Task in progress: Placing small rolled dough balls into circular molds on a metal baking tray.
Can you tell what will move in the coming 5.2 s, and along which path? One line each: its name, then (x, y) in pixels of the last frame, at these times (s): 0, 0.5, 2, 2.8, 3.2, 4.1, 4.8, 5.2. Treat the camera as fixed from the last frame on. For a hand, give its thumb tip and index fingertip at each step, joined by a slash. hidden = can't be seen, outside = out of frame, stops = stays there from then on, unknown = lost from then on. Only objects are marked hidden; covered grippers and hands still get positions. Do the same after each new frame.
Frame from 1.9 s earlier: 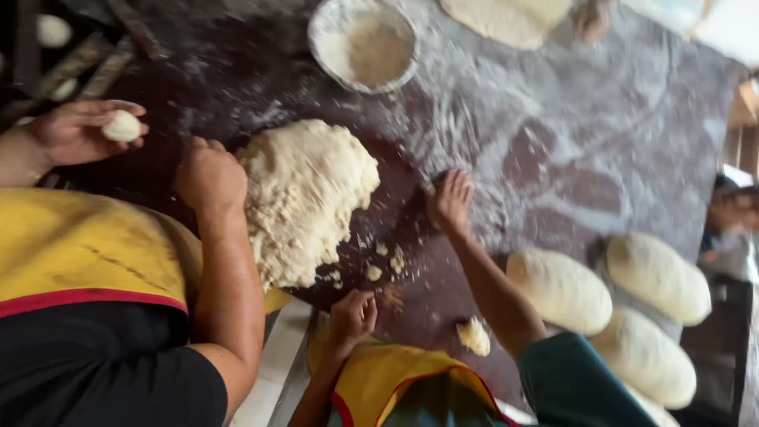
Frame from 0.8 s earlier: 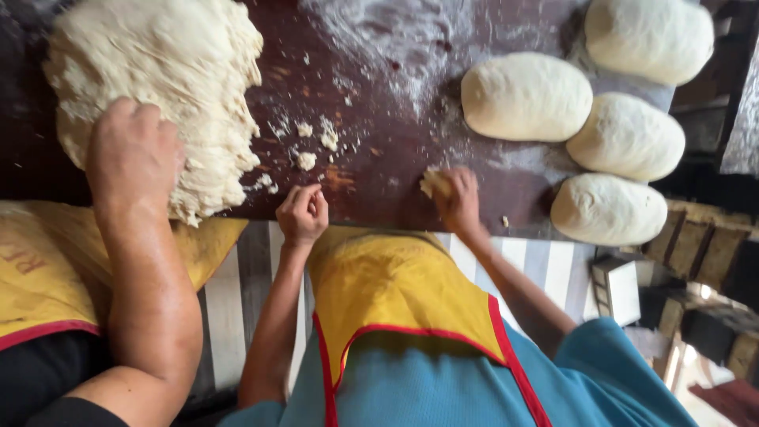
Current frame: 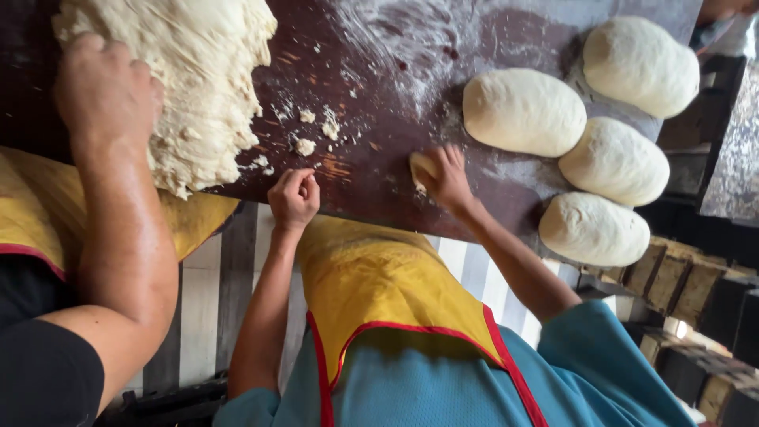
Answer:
small dough ball: (421, 170) (411, 181) (389, 143) (378, 151) (389, 136) (379, 145) (471, 322) outside
left hand: (309, 175)/(312, 171) (308, 174)/(309, 170) (305, 177)/(306, 173) (301, 185)/(305, 179) (301, 185)/(305, 179) (302, 187)/(307, 179) (338, 198)/(342, 191) (411, 289)/(415, 278)
right hand: (418, 171)/(424, 154) (406, 185)/(408, 166) (379, 145)/(384, 126) (372, 144)/(378, 130) (378, 135)/(386, 122) (371, 164)/(394, 126) (463, 318)/(477, 316) outside

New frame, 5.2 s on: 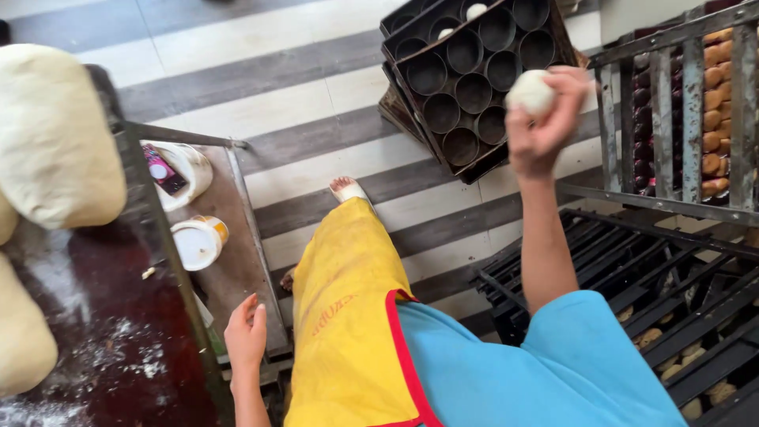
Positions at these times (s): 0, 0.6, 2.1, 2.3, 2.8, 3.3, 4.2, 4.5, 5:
small dough ball: (531, 94) (431, 109) (422, 110) (425, 118) hidden hidden hidden hidden hidden
left hand: (258, 308)/(251, 297) (304, 338)/(296, 336) (318, 326)/(313, 324) (323, 316)/(317, 316) (323, 350)/(326, 345) outside outside outside outside
right hand: (506, 109)/(528, 86) (436, 108)/(441, 96) (418, 102)/(419, 107) (378, 114)/(381, 118) (237, 265)/(246, 259) outside outside outside outside

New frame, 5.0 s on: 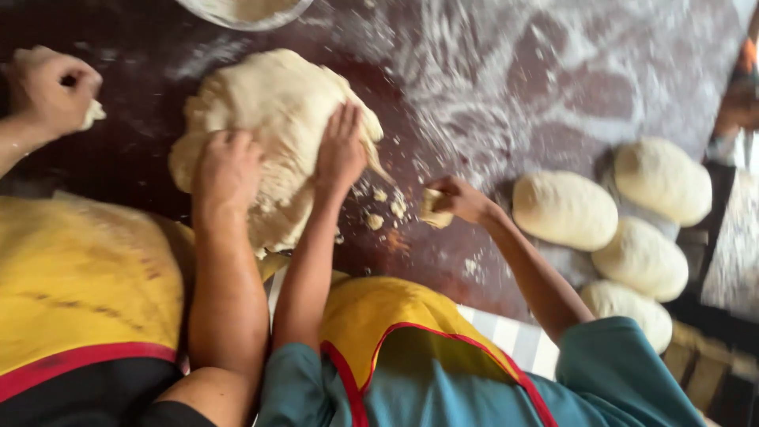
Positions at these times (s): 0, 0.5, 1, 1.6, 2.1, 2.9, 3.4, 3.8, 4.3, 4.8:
small dough ball: (435, 208) (443, 234) (447, 236) (447, 236) (447, 236) (431, 218) (436, 208) (440, 200) (472, 221) (458, 221)
left hand: (355, 134)/(356, 103) (354, 150)/(355, 126) (340, 234)/(342, 226) (240, 188)/(233, 182) (344, 233)/(346, 224) (352, 232)/(355, 225) stops
right hand: (431, 206)/(425, 198) (448, 231)/(465, 218) (394, 127)/(382, 119) (257, 23)/(259, 12) (458, 163)/(460, 162) (432, 216)/(436, 206) (456, 212)/(464, 207) (437, 198)/(447, 193) (461, 223)/(477, 208) (454, 230)/(463, 212)

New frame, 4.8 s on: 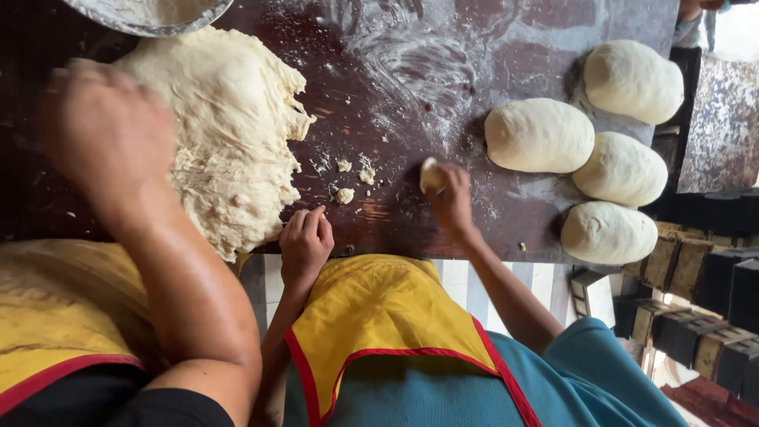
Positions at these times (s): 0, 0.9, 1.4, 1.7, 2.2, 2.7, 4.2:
small dough ball: (431, 177) (410, 168) (400, 163) (404, 163) (411, 162) (418, 162) (394, 176)
left hand: (320, 216)/(322, 210) (309, 218)/(314, 214) (310, 218)/(314, 215) (311, 220)/(317, 216) (313, 219)/(318, 213) (355, 232)/(363, 211) (342, 182)/(333, 168)
right hand: (428, 188)/(433, 167) (406, 182)/(409, 167) (398, 165)/(398, 155) (404, 178)/(409, 162) (401, 165)/(402, 150) (408, 171)/(410, 154) (400, 173)/(398, 161)

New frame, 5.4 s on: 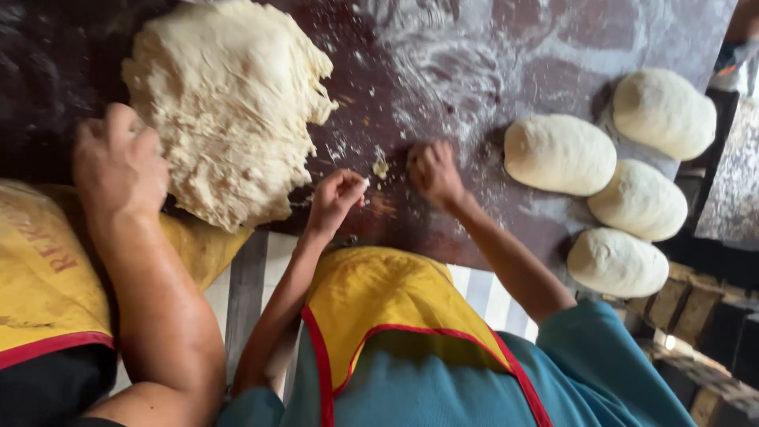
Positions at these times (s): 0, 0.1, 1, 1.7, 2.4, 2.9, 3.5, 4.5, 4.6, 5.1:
small dough ball: (431, 157) (433, 156) (448, 158) (435, 156) (439, 168) (483, 275) outside outside outside (495, 426)
left hand: (363, 185)/(363, 185) (365, 183)/(363, 182) (393, 184)/(391, 160) (342, 209)/(345, 196) (344, 213)/(348, 204) (349, 214)/(350, 203) (384, 328)/(385, 312) (343, 343)/(335, 329) (342, 347)/(333, 332) (357, 352)/(347, 339)
right hand: (414, 167)/(416, 152) (422, 165)/(428, 146) (435, 170)/(443, 150) (424, 161)/(425, 152) (422, 180)/(459, 157) (487, 281)/(495, 269) outside outside (496, 426)/outside outside/(499, 425)

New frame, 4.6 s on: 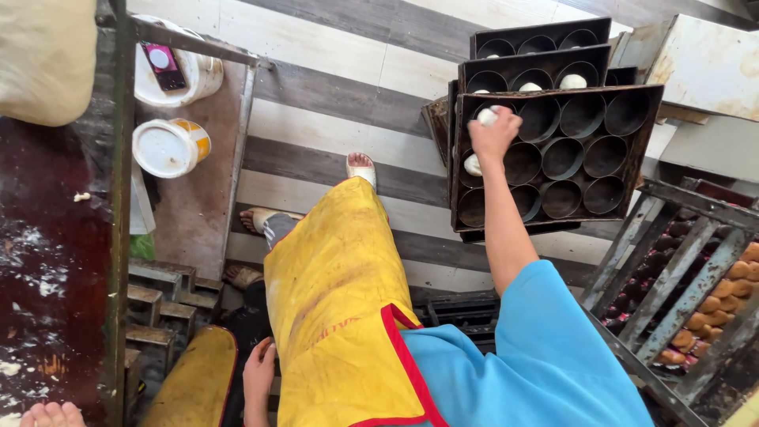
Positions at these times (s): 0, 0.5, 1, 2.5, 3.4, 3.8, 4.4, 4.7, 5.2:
left hand: (271, 345)/(267, 338) (277, 335)/(272, 331) (274, 329)/(271, 323) (230, 320)/(231, 315) outside outside outside outside outside
right hand: (481, 122)/(499, 107) (495, 114)/(485, 112) (484, 104)/(477, 107) (164, 328)/(160, 329) outside outside outside (5, 397)/(9, 391) outside

